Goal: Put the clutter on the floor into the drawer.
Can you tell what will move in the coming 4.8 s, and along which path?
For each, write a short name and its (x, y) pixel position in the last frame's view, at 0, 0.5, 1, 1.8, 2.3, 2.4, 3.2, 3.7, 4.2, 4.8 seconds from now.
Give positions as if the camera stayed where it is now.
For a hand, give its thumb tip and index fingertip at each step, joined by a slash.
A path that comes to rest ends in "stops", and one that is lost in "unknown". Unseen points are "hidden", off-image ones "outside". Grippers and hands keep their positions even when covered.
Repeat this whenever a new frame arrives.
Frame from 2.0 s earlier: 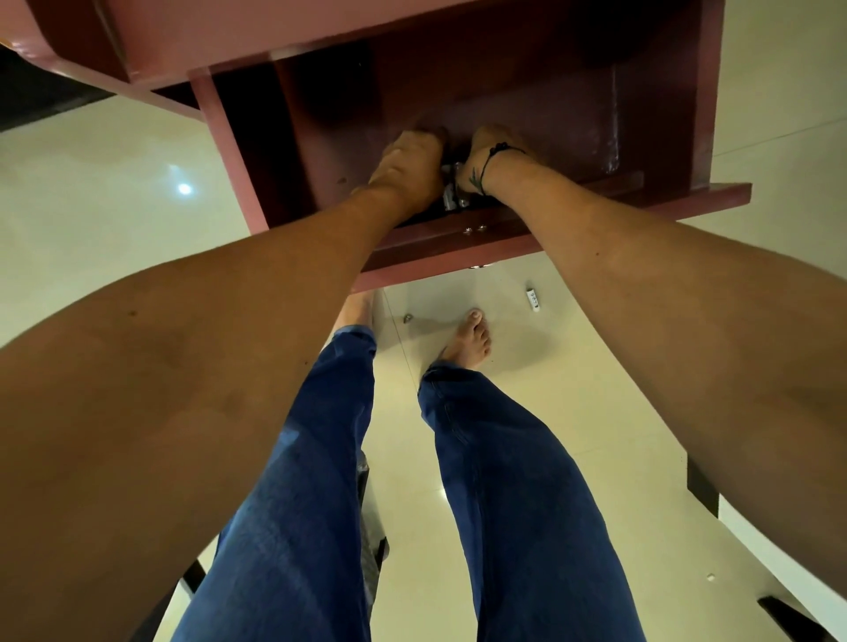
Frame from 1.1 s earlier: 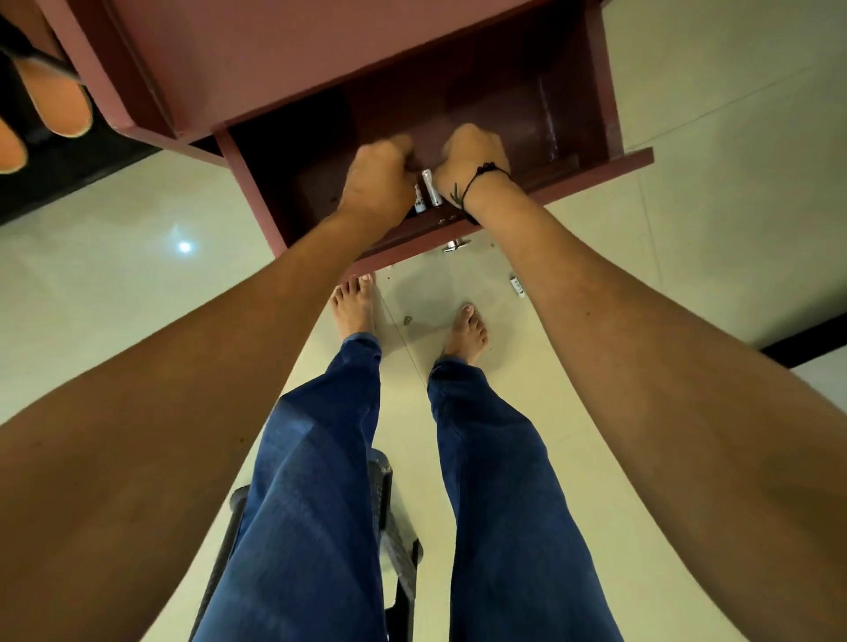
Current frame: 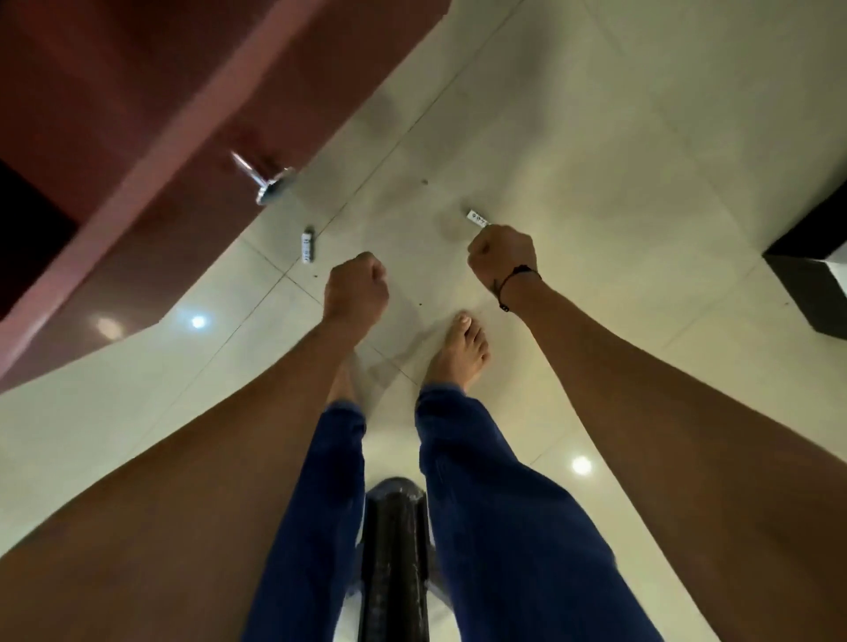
white AA battery: (307, 246) (328, 250) (351, 253) outside (128, 9) (163, 30) (222, 90) stops
white AA battery: (478, 218) (467, 220) (418, 240) outside (231, 19) (238, 31) (258, 86) (264, 96) (262, 96) (228, 74)
left hand: (371, 277)/(380, 275) (323, 255)/(302, 242) (339, 255)/(343, 257) outside (130, 5)/outside (146, 17)/(171, 12) (194, 93)/(209, 68) (178, 87)/(203, 54) (178, 104)/(199, 52) (148, 76)/(183, 33)
right hand: (486, 245)/(477, 247) (476, 220)/(483, 203) (420, 243)/(421, 250) outside outside outside (244, 51)/(213, 47) (255, 53)/(205, 42) (252, 58)/(223, 47) outside

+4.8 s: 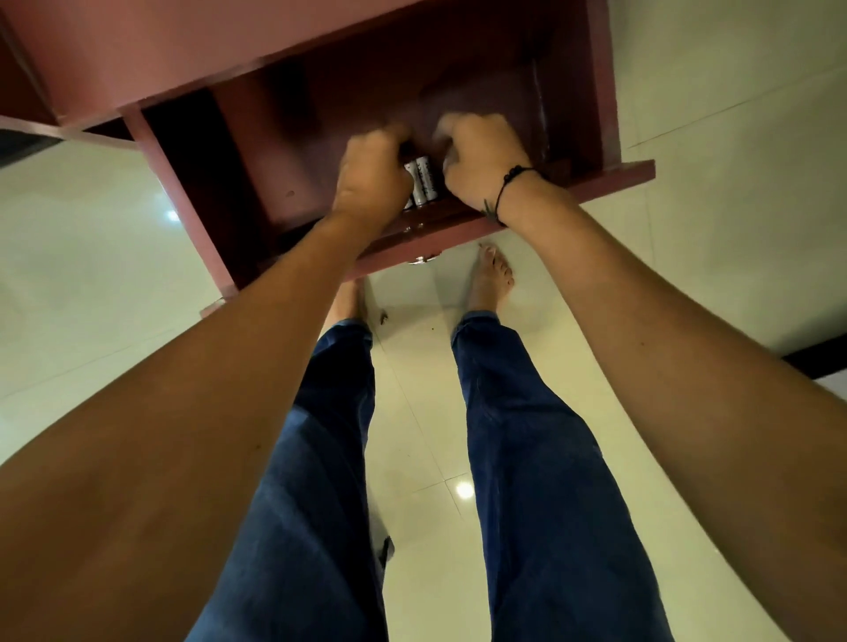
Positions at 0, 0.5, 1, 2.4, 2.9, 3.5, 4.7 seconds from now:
teal toy stamp: hidden hidden (339, 309) hidden (312, 195) (352, 384) (381, 311)
teal and yellow stamp cap: hidden hidden hidden hidden (320, 196) (358, 380) (398, 308)
left hand: (387, 166)/(414, 143) (461, 350)/(480, 329) (416, 409)/(427, 385) (320, 209)/(302, 191) (310, 224)/(300, 213) (347, 403)/(353, 391) (361, 302)/(357, 288)
right hand: (462, 149)/(434, 136) (537, 320)/(507, 310) (480, 365)/(466, 361) (323, 199)/(321, 192) (324, 198)/(312, 196) (361, 384)/(354, 381) (377, 283)/(393, 329)

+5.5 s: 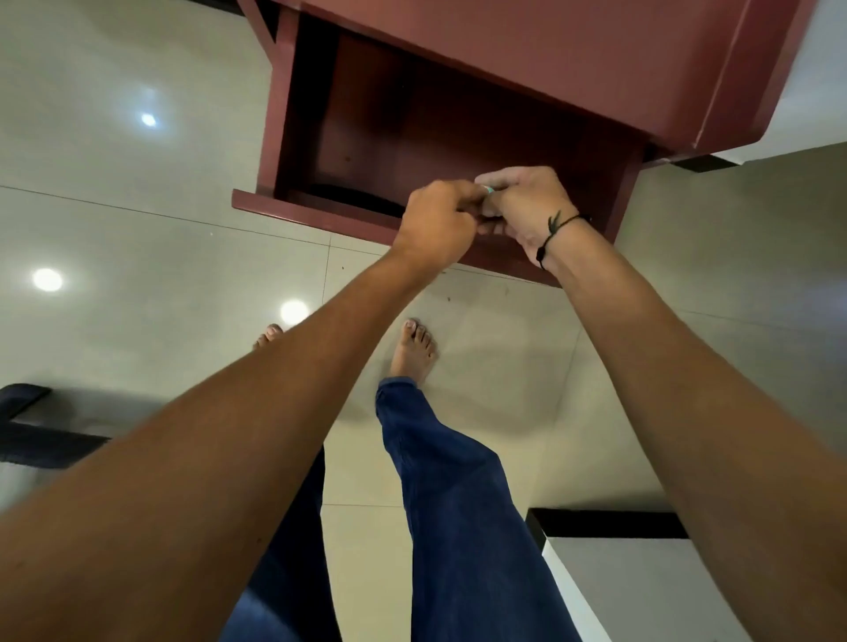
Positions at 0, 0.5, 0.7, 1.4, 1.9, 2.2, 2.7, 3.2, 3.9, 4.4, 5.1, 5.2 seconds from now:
teal toy stamp: (488, 192) (476, 226) stops
pink toy stamp: hidden hidden hidden hidden hidden (352, 204) (364, 174) (384, 250) (498, 373) (547, 230) (481, 205) (481, 209)
small tape roll: (369, 198) (369, 198) (369, 198) (369, 198) (369, 198) (369, 198) (371, 225) (374, 252) (407, 352) (514, 199) (457, 178) (457, 178)
left hand: (450, 222)/(484, 192) (432, 195)/(460, 175) (449, 201)/(476, 182) (362, 297)/(374, 279) (319, 327)/(328, 308) (346, 258)/(347, 245) (377, 189)/(360, 168) (371, 247)/(363, 241) (424, 348)/(408, 357) (509, 204)/(527, 165) (451, 184)/(459, 151) (450, 184)/(456, 151)
right hand: (485, 218)/(471, 194) (475, 219)/(479, 213) (465, 227)/(472, 227) (413, 298)/(394, 295) (364, 305)/(352, 305) (389, 240)/(391, 224) (369, 170)/(363, 158) (381, 235)/(379, 242) (482, 334)/(487, 311) (534, 215)/(533, 208) (483, 195)/(484, 193) (484, 201)/(484, 194)

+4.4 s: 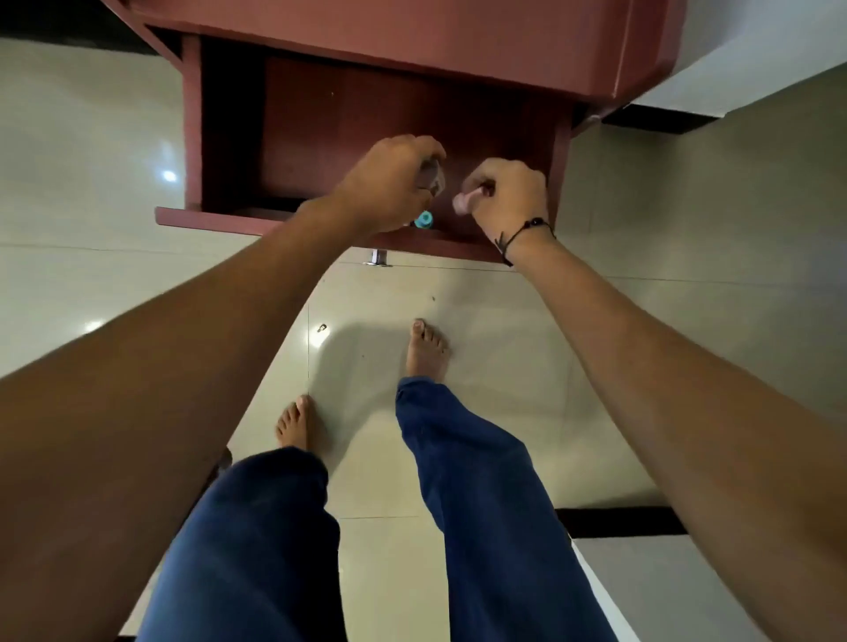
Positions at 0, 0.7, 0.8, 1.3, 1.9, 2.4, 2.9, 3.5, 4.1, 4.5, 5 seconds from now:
pink toy stamp: (466, 203) (418, 192) (419, 197) hidden hidden (424, 196) stops
small tape roll: (431, 177) (384, 169) (385, 169) (444, 179) (469, 189) (448, 208) stops
small metal bolt: (322, 327) (322, 327) (322, 327) (322, 327) (322, 327) (322, 327) (322, 327) (322, 327) (315, 333) (341, 345) hidden
left hand: (427, 183)/(442, 143) (379, 175)/(385, 143) (379, 175)/(384, 143) (434, 188)/(446, 158) (458, 188)/(459, 161) (412, 178)/(419, 154) (365, 165)/(385, 149) (270, 389)/(280, 374) (299, 359)/(306, 352) (297, 370)/(313, 356) (396, 258)/(417, 248)
right hand: (464, 193)/(463, 186) (424, 184)/(427, 182) (426, 190)/(428, 183) (479, 185)/(465, 178) (461, 189)/(465, 180) (453, 197)/(460, 187) (455, 193)/(437, 187) (330, 357)/(320, 354) (318, 330)/(315, 324) (334, 340)/(335, 339) (495, 220)/(487, 224)

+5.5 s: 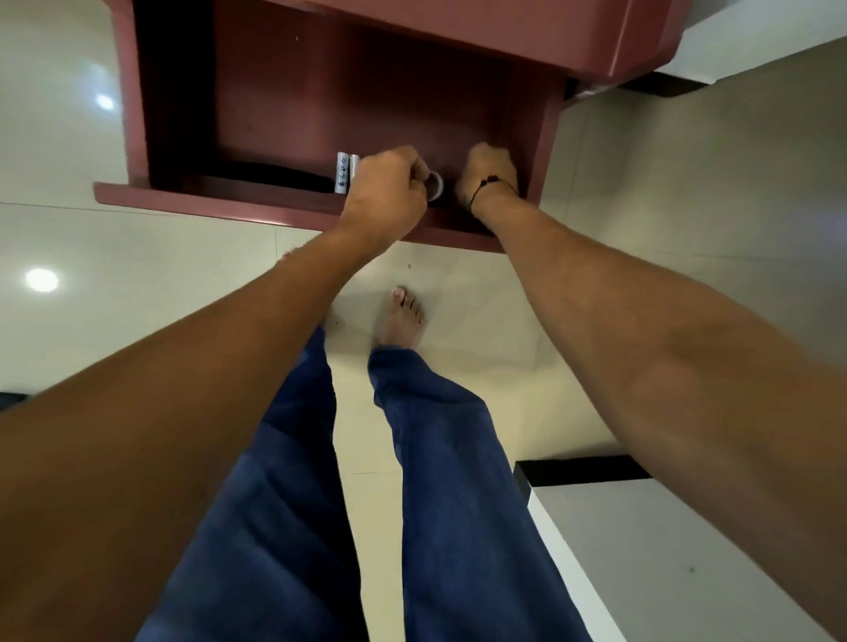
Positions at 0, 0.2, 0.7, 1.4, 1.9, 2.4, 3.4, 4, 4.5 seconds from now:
maroon wooden drawer: (344, 130) (344, 130) (344, 130) (344, 130) (344, 130) (344, 130) (341, 118) (348, 72) (363, 43)
left hand: (405, 172)/(418, 167) (398, 169)/(412, 162) (397, 174)/(412, 167) (329, 232)/(323, 190) (402, 248)/(377, 199) (402, 231)/(374, 204) (382, 218)/(373, 79) (340, 115)/outside (323, 56)/outside
right hand: (473, 178)/(476, 165) (457, 184)/(467, 166) (443, 187)/(466, 162) (437, 243)/(440, 220) (441, 164)/(460, 156) (464, 187)/(470, 176) (437, 225)/(435, 108) (465, 129)/(490, 7) (468, 38)/outside

